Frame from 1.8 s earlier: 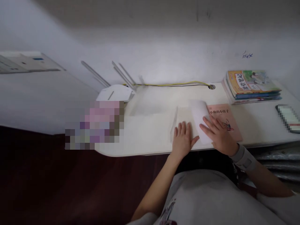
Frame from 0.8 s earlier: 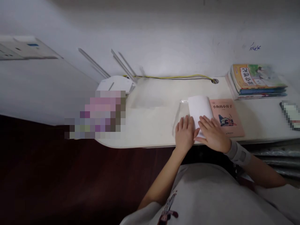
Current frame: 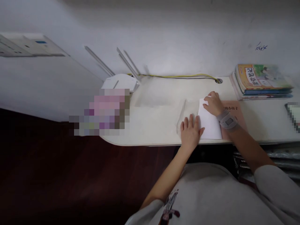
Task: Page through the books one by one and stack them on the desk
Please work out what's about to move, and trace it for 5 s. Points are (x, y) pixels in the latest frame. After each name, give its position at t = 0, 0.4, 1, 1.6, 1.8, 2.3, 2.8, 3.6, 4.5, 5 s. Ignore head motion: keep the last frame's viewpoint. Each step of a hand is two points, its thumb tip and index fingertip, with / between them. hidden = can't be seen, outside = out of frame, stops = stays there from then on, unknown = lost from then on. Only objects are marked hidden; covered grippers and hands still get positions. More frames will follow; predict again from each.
clear plastic book cover: (188, 114) (190, 113) (191, 113) (189, 119) (189, 119) (189, 119) (195, 119) (194, 119) (190, 119) (195, 116)
left hand: (202, 128)/(197, 117) (204, 128)/(197, 116) (201, 128)/(197, 117) (216, 142)/(218, 133) (217, 142)/(220, 137) (212, 140)/(214, 136) (217, 140)/(221, 133) (216, 140)/(220, 133) (181, 124)/(181, 125) (184, 124)/(186, 112)
right hand: (204, 103)/(203, 101) (205, 104)/(205, 102) (204, 104)/(203, 103) (207, 111)/(206, 102) (207, 112)/(206, 103) (205, 113)/(205, 105) (206, 112)/(203, 102) (207, 111)/(207, 101) (209, 141)/(209, 119) (205, 140)/(204, 122)

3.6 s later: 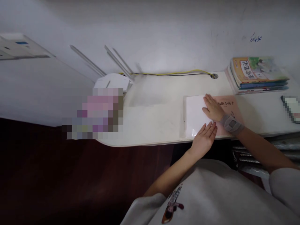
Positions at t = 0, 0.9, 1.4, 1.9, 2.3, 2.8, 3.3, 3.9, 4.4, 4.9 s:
yellow picture book: (215, 116) (214, 115) (214, 115) (217, 113) (222, 114) (221, 115) (220, 118) (205, 118) (207, 114) (209, 115)
clear plastic book cover: (191, 116) (187, 117) (192, 113) (222, 110) (228, 111) (227, 114) (222, 115) (204, 113) (206, 109) (208, 112)
left hand: (213, 136)/(217, 128) (177, 122)/(177, 123) (179, 122)/(182, 109) (226, 116)/(222, 99) (236, 121)/(229, 102) (232, 123)/(227, 108) (215, 101)/(208, 97) (190, 103)/(186, 105) (186, 100)/(186, 101) (209, 112)/(203, 103)
right hand: (204, 108)/(203, 97) (206, 137)/(205, 115) (202, 137)/(200, 118) (234, 124)/(231, 107) (241, 114)/(235, 112) (243, 118)/(245, 108) (242, 121)/(249, 113) (223, 105)/(222, 96) (222, 99)/(219, 90) (224, 98)/(220, 91)

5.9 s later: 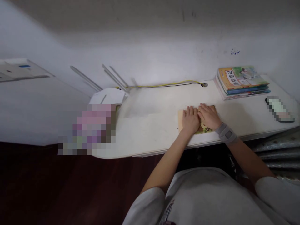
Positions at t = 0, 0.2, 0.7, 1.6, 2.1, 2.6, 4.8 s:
yellow picture book: (199, 121) (194, 116) (193, 112) (190, 102) (191, 104) (197, 112) (242, 70)
clear plastic book cover: (199, 119) (199, 120) (198, 121) (198, 119) (199, 119) (200, 121) (239, 77)
left hand: (197, 116)/(194, 108) (199, 118)/(196, 109) (182, 115)/(176, 110) (182, 112)/(180, 110) (181, 109)/(178, 114) (182, 112)/(179, 115) unknown
right hand: (198, 114)/(197, 108) (196, 117)/(195, 109) (205, 113)/(206, 106) (205, 108)/(202, 105) (210, 103)/(214, 108) (211, 106)/(212, 108) (259, 77)/(263, 75)

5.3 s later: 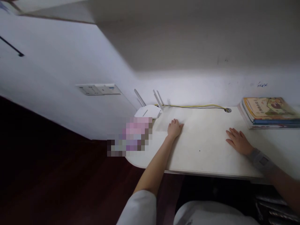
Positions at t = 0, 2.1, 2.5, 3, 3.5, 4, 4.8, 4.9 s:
pink picture book: (134, 134) (134, 128) (190, 139) (202, 145) (203, 146) (206, 143) (210, 144) (210, 144)
clear plastic book cover: (170, 121) (203, 152) (222, 143) (222, 143) (222, 143) (222, 143) (250, 139) (250, 139)
left hand: (182, 124)/(179, 121) (133, 132)/(132, 135) (178, 137)/(178, 127) (191, 142)/(188, 135) (192, 147)/(190, 142) (206, 160)/(197, 139) (236, 161)/(240, 154) (235, 161)/(240, 154)
right hand: (228, 140)/(226, 133) (210, 172)/(208, 155) (222, 161)/(219, 147) (223, 161)/(222, 149) (214, 168)/(213, 154) (215, 167)/(213, 155) (241, 156)/(240, 147) (242, 156)/(239, 147)

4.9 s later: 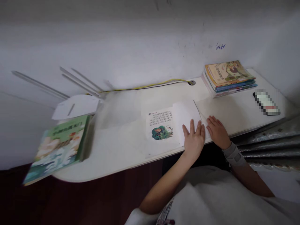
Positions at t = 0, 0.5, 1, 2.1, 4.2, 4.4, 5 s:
pink picture book: (173, 127) (175, 128) (180, 127) (182, 129) (184, 128) (185, 128) (187, 127)
clear plastic book cover: (208, 112) (207, 113) (206, 115) (198, 119) (152, 121) stops
left hand: (202, 134)/(205, 126) (203, 134)/(205, 126) (207, 138)/(210, 130) (152, 134)/(154, 129) (153, 136)/(156, 128) (154, 136)/(156, 127) (158, 129)/(159, 125)
right hand: (208, 127)/(205, 119) (209, 126)/(205, 120) (209, 126)/(206, 121) (195, 140)/(197, 126) (188, 118)/(185, 110) (186, 151)/(182, 130) (189, 147)/(185, 127)

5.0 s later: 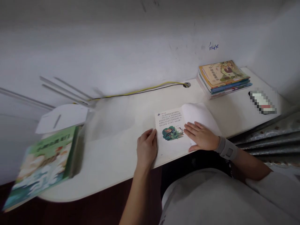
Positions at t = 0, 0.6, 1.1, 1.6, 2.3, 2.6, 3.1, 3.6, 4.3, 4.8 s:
pink picture book: (185, 131) (186, 132) (186, 128) (187, 125) (195, 124) (200, 122) (199, 123) (198, 123) (195, 125) (193, 125)
clear plastic book cover: (146, 131) (146, 131) (146, 131) (146, 131) (146, 131) (146, 131) (146, 131) (159, 135) (154, 134) (153, 132)
left hand: (154, 135)/(156, 131) (154, 136)/(157, 130) (152, 136)/(154, 131) (177, 127)/(192, 125) (180, 132)/(181, 125) (191, 131)/(194, 123) (192, 134)/(195, 123) (190, 137)/(185, 125) (170, 136)/(170, 130) (173, 138)/(168, 130)
right hand: (188, 152)/(183, 132) (190, 144)/(191, 124) (189, 141)/(188, 124) (214, 111)/(199, 109) (208, 130)/(207, 119) (210, 128)/(208, 117) (198, 143)/(199, 122) (204, 132)/(193, 121) (175, 156)/(172, 138) (170, 120)/(167, 109)

